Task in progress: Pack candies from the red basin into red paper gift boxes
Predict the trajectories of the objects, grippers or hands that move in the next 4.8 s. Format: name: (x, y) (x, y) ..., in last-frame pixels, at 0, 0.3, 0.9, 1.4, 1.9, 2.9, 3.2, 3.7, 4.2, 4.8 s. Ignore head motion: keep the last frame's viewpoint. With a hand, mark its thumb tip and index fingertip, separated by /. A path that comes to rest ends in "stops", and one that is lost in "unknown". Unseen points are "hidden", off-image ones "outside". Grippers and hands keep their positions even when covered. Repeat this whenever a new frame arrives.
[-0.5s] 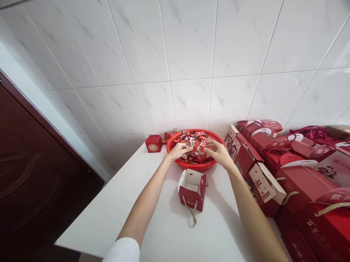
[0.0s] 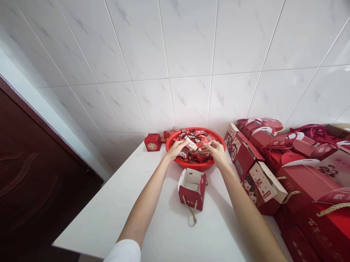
left hand: (191, 140)/(192, 147) (189, 138)/(189, 146) (190, 145)/(191, 143) (196, 145)/(194, 140) (194, 163)/(196, 158) (196, 166)/(197, 163) (194, 164)/(196, 162) (198, 146)/(193, 140) (193, 136)/(194, 140) (197, 139)/(199, 142)
right hand: (202, 143)/(206, 146) (204, 143)/(208, 146) (203, 142)/(207, 145) (202, 143)/(206, 146) (209, 141)/(211, 142) (208, 142)/(212, 143) (208, 142)/(211, 143) (205, 141)/(206, 142) (199, 145)/(203, 149) (202, 144)/(204, 145)

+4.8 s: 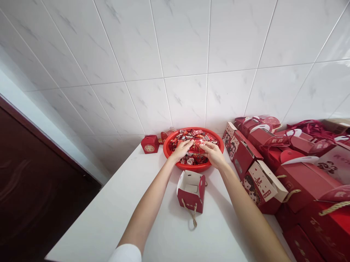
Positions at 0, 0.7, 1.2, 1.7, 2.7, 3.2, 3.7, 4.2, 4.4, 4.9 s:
bunch of red wrapped candies: (199, 146) (207, 143) (207, 141) (206, 140) (207, 142) (208, 142) (208, 142) (207, 142) (206, 141) (201, 143)
left hand: (195, 140)/(197, 143) (198, 165)/(203, 159) (199, 164)/(199, 161) (202, 165)/(201, 154) (200, 159)/(201, 154) (186, 151)/(188, 145) (196, 162)/(197, 155) (194, 150)/(188, 152) (190, 143)/(186, 148) (196, 144)/(196, 146)
right hand: (200, 144)/(202, 146) (209, 137)/(211, 139) (209, 138)/(211, 140) (209, 138)/(211, 141) (209, 138)/(210, 140) (208, 139)/(210, 141) (208, 139)/(210, 141) (209, 139)/(211, 142) (208, 139)/(210, 141) (201, 142)/(202, 138)

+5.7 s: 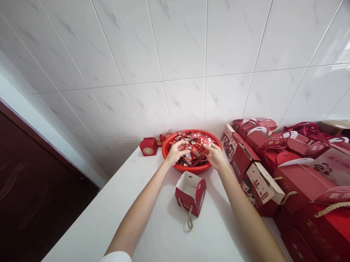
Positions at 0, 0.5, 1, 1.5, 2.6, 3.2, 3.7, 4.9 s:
bunch of red wrapped candies: (203, 145) (207, 144) (208, 144) (208, 144) (205, 144) (206, 144) (210, 145) (211, 143)
left hand: (191, 152)/(189, 145) (187, 157)/(193, 154) (198, 155)/(197, 149) (194, 155)/(199, 152) (189, 138)/(187, 132) (187, 145)/(189, 144) (194, 156)/(194, 155) (195, 150)/(197, 149)
right hand: (203, 144)/(204, 143) (207, 140)/(209, 142) (209, 140)/(211, 143) (209, 140)/(211, 141) (204, 141)/(205, 143) (204, 141)/(206, 143) (207, 140)/(211, 145) (212, 139)/(212, 142)

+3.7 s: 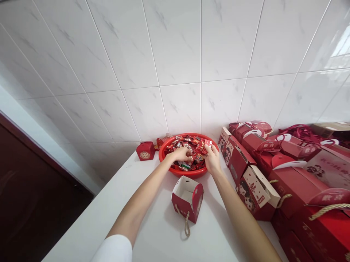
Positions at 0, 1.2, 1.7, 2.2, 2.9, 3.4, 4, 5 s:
small pink-red candy packet: hidden hidden hidden hidden (178, 139) (186, 144) (188, 147) hidden
left hand: (191, 160)/(191, 159) (192, 154)/(194, 152) (194, 159)/(194, 157) unknown
right hand: (204, 144)/(208, 149) (208, 143)/(209, 146) (208, 143)/(210, 148) (208, 143)/(209, 147) (202, 145)/(203, 146) (199, 146)/(199, 145) (200, 145)/(200, 145) (211, 142)/(212, 144)

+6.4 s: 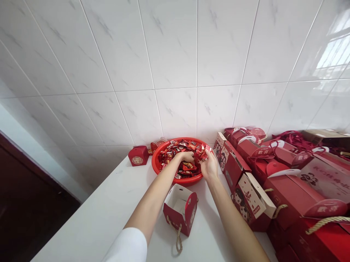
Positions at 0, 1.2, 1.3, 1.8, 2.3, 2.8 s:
left hand: (194, 164)/(199, 161) (191, 156)/(191, 150) (192, 157)/(192, 150) (186, 164)/(192, 161) (193, 156)/(194, 157) (181, 151)/(178, 152)

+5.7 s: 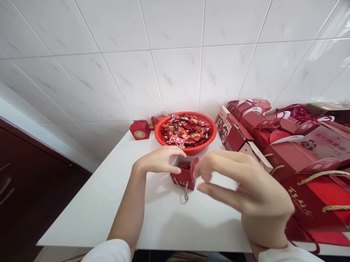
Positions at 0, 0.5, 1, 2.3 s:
small red gift box with rope handles: (185, 173) (185, 174) (186, 175) (191, 187)
left hand: (182, 169)/(187, 159) (180, 169)/(182, 167) (185, 168)/(187, 166) (195, 178)/(205, 161)
right hand: (202, 186)/(204, 196) (193, 170)/(190, 172) (198, 164)/(196, 167) (206, 207)/(208, 216)

